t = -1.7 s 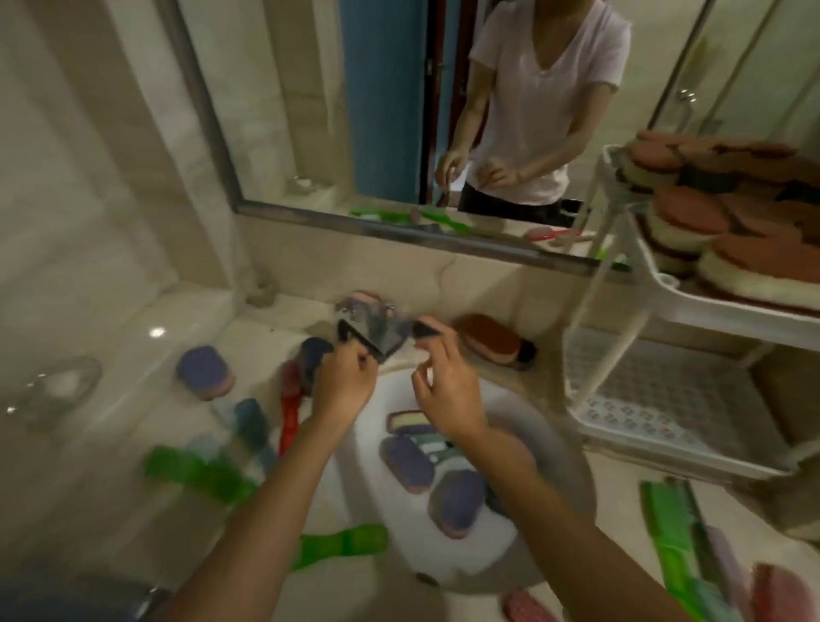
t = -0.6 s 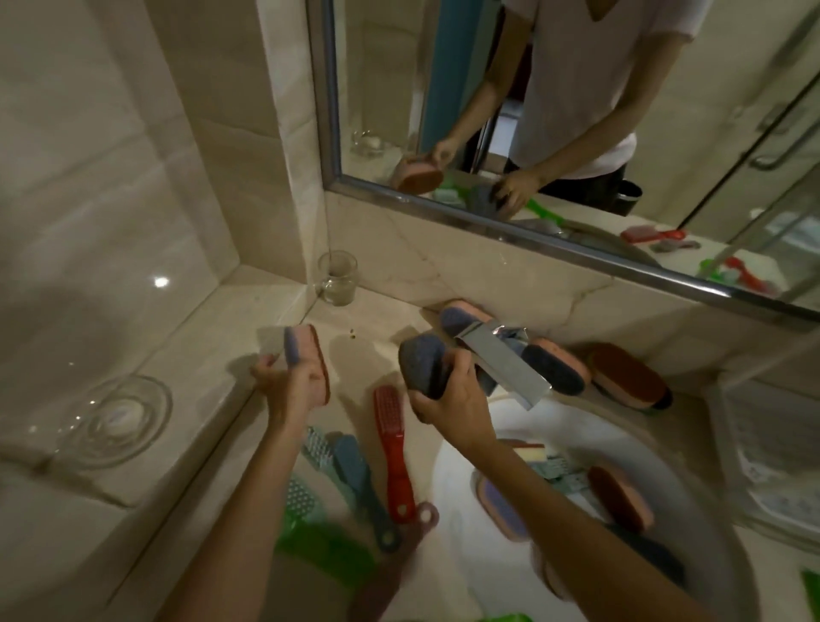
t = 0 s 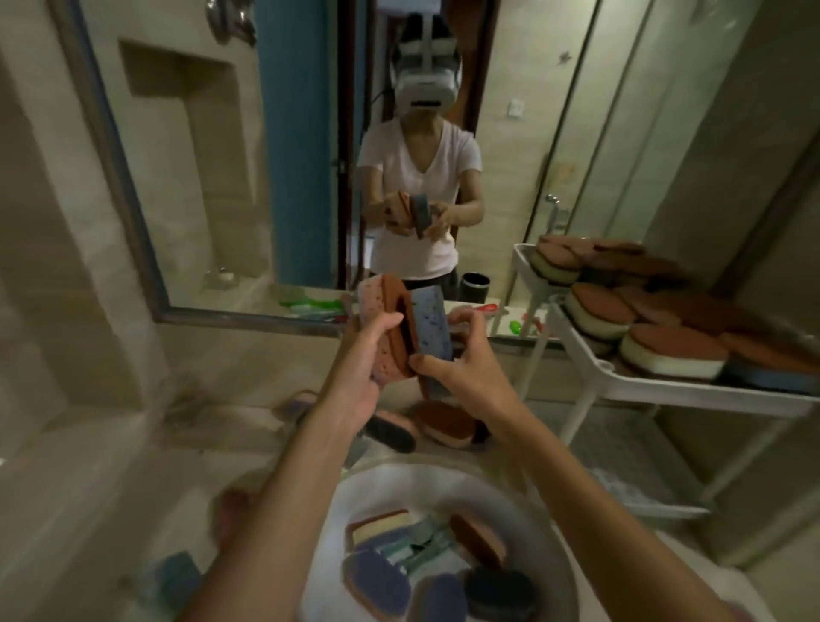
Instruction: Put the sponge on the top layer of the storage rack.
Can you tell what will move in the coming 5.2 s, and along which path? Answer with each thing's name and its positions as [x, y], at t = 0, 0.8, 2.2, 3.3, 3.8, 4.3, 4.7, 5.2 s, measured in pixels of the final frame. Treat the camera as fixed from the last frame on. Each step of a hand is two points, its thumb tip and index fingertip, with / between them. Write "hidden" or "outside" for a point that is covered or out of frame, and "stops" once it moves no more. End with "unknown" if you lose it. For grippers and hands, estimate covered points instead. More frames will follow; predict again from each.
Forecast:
pink sponge with brown and purple faces: [384, 327] [637, 270] [618, 290] [607, 289] stops
blue sponge with brown top: [429, 327] [722, 279] [653, 293] [664, 293] stops
pink sponge with brown and dark faces: [391, 430] [391, 430] [391, 430] [391, 430] [391, 419] [389, 421] [412, 389] [498, 270]
pink sponge with brown top: [445, 422] [445, 422] [445, 422] [445, 422] [442, 419] [441, 419] [467, 393] [575, 277]
left hand: [396, 317]/[394, 303] [609, 252]/[576, 255] [611, 272]/[580, 268] [456, 443]/[466, 446] [419, 416]/[390, 426] [407, 417]/[380, 415] [421, 400]/[399, 393] [509, 281]/[481, 282]
right hand: [407, 353]/[439, 315] [726, 266]/[718, 262] [644, 276]/[636, 271] [507, 480]/[489, 468] [458, 437]/[465, 417] [436, 430]/[456, 406] [457, 407]/[482, 387] [563, 301]/[598, 278]

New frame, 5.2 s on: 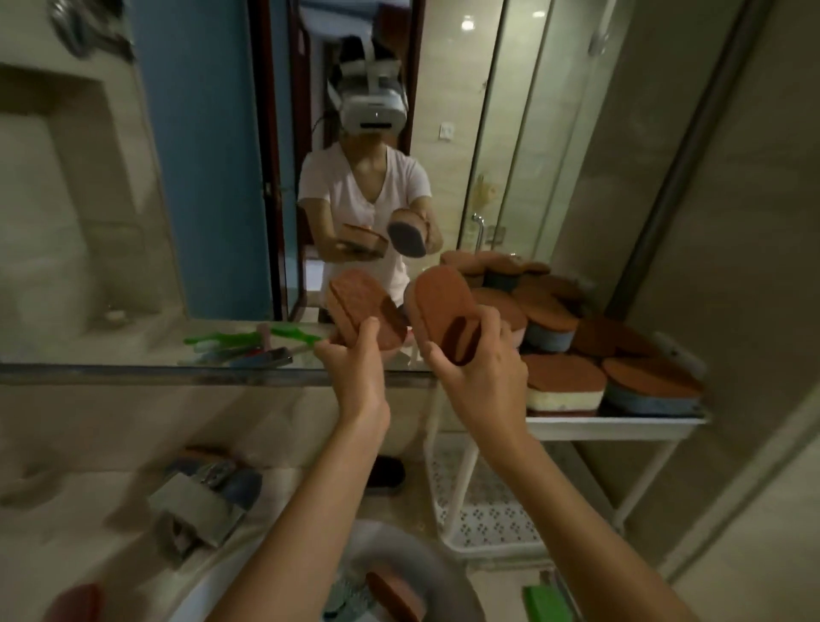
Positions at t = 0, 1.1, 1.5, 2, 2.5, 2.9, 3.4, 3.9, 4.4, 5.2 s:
pink sponge with brown and dark faces: [363, 308] [532, 280] [597, 254] [646, 310] [631, 316] [638, 321] stops
pink sponge with brown top: [443, 312] [583, 316] [599, 324] stops
pink sponge with brown and purple faces: [199, 462] [199, 462] [199, 462] [199, 462] [199, 462] [199, 462] [199, 462] [198, 464] [198, 464] [343, 302]
blue sponge with brown top: [241, 489] [241, 489] [241, 489] [241, 489] [241, 489] [241, 489] [241, 489] [241, 489] [253, 484] [412, 324]
left hand: [374, 320]/[349, 321] [538, 271]/[527, 272] [594, 256]/[596, 262] [595, 321]/[583, 304] [596, 320]/[579, 305] [490, 286]/[496, 289] [157, 469]/[166, 474] [168, 460]/[181, 438] [178, 465]/[179, 440] [334, 335]/[308, 295]
right hand: [425, 341]/[463, 313] [575, 327]/[572, 323] [603, 290]/[608, 274] [639, 295]/[629, 298] [624, 328]/[609, 307] [539, 327]/[520, 303] [272, 493]/[264, 486] [253, 493]/[237, 465] [266, 476]/[251, 456] [437, 354]/[452, 314]

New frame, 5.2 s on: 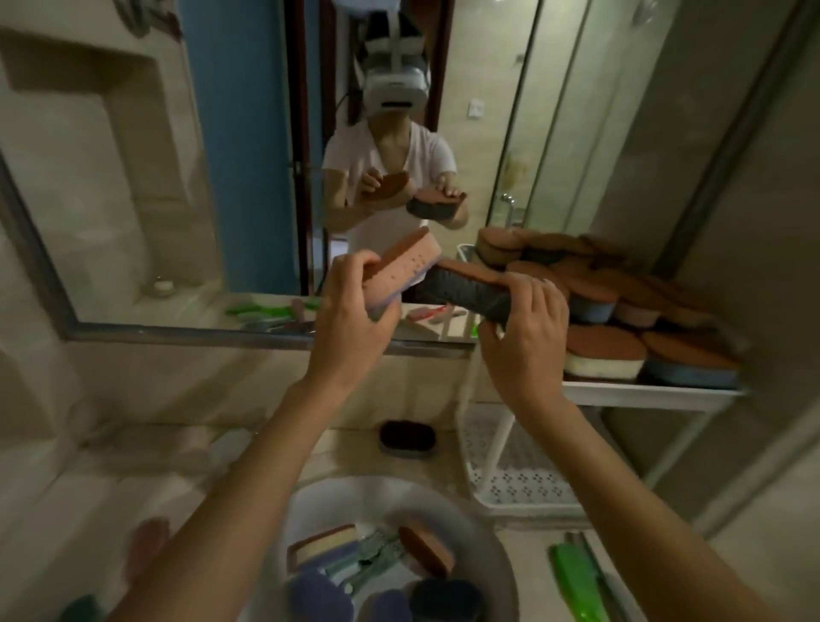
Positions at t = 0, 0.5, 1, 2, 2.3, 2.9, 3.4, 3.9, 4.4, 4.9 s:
pink sponge with brown and purple faces: [398, 268] [627, 305] [615, 328] [608, 326] [621, 327] [613, 328] stops
blue sponge with brown top: [464, 290] [700, 323] [691, 336] [674, 335] [675, 334] [716, 337] stops
pink sponge with brown and purple faces: [387, 608] [387, 608] [387, 608] [387, 608] [387, 608] [387, 608] outside [387, 604] [394, 421] [480, 257]
blue sponge with brown top: [446, 600] [446, 600] [446, 600] [446, 600] [446, 600] [446, 600] [436, 605] [437, 581] [439, 431] [552, 248]
left hand: [395, 297]/[372, 258] [598, 332]/[625, 289] [622, 355]/[605, 309] [611, 349]/[590, 298] [644, 340]/[589, 293] [437, 553]/[434, 547] outside [397, 597]/[363, 599] [390, 425]/[384, 400] [526, 258]/[484, 257]
right hand: [488, 318]/[505, 280] [757, 356]/[758, 318] [734, 365]/[737, 332] [708, 363]/[693, 323] [698, 362]/[694, 317] [500, 593]/[485, 562] [455, 604]/[451, 567] [438, 604]/[455, 563] [433, 438]/[455, 424] [550, 268]/[572, 266]

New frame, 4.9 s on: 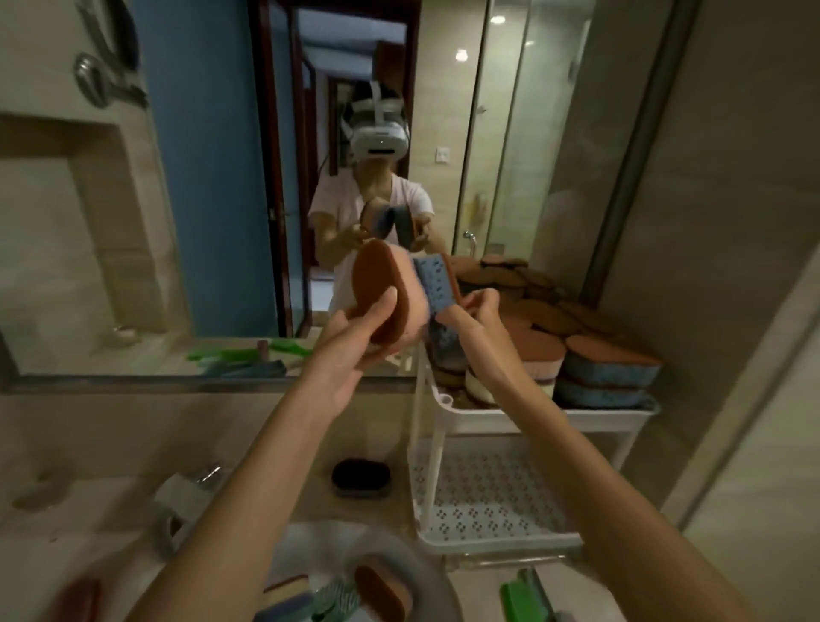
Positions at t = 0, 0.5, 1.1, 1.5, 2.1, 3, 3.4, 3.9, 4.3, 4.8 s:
pink sponge with brown and purple faces: [388, 295] [447, 284] [457, 293] [461, 298] stops
blue sponge with brown top: [437, 285] [517, 274] [503, 294] [503, 295] [505, 296] [513, 300] stops
yellow sponge with brown top: [284, 598] [284, 598] [284, 598] [284, 598] [284, 598] [284, 598] [283, 593] [281, 588] [279, 563] [289, 539]
dark gray-blue sponge with brown top: [361, 477] [361, 477] [361, 477] [361, 477] [361, 477] [361, 477] [362, 478] [362, 481] [354, 476] [382, 472]
left hand: [399, 296]/[387, 295] [436, 268]/[429, 283] [445, 278]/[436, 285] [451, 281]/[440, 287] [449, 280]/[434, 270] [317, 377]/[331, 386] [297, 543]/[297, 556] [266, 614]/[263, 589] [281, 581]/[266, 560] [296, 559]/[278, 533]
right hand: [435, 303]/[459, 300] [500, 285]/[525, 258] [500, 279]/[500, 276] [506, 287]/[503, 279] [508, 288]/[506, 278] [356, 410]/[344, 403] [360, 503]/[362, 466] [368, 491]/[364, 459] [366, 513]/[357, 474] [363, 504]/[361, 478]

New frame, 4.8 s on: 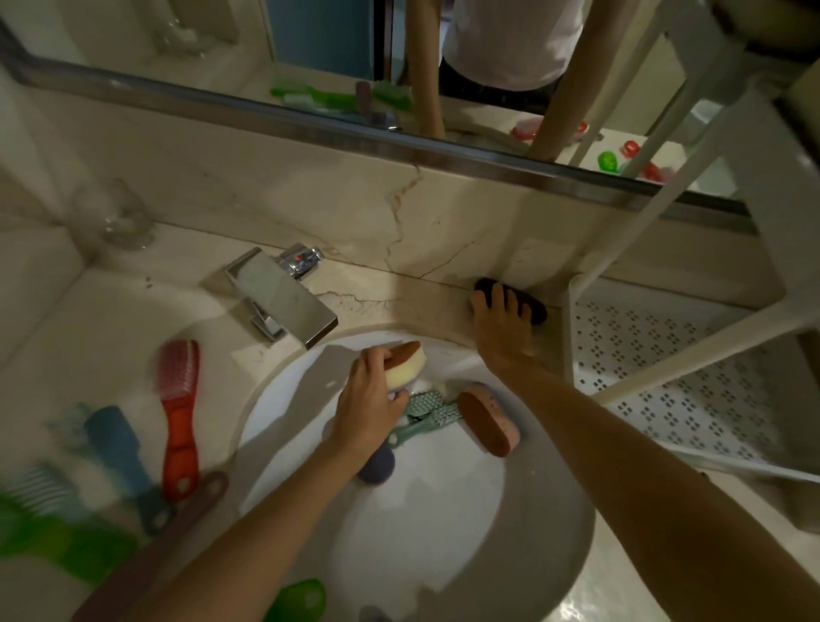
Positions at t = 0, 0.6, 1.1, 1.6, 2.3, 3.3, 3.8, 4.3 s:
yellow sponge with brown top: [401, 364] [450, 309] hidden hidden hidden hidden outside hidden
dark gray-blue sponge with brown top: [510, 303] [531, 282] hidden outside outside outside stops
left hand: [406, 385]/[387, 351] [445, 337]/[424, 286] unknown
right hand: [485, 336]/[487, 306] [538, 269]/[535, 237] unknown

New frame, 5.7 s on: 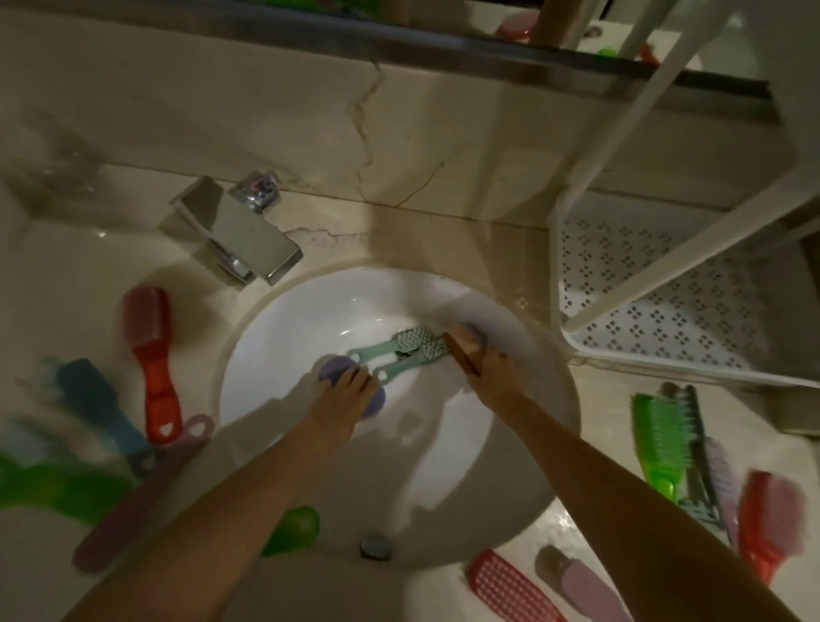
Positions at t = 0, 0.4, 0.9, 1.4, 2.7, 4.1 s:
pink sponge with brown and purple faces: [351, 385] [370, 377] [415, 274] hidden hidden hidden
pink sponge with brown and purple faces: [465, 349] [469, 338] [559, 244] hidden hidden hidden
left hand: [337, 442]/[357, 391] [370, 424]/[357, 378] [429, 222]/[445, 222] unknown
right hand: [470, 374]/[487, 353] [478, 355]/[497, 339] [563, 273]/[618, 224] unknown

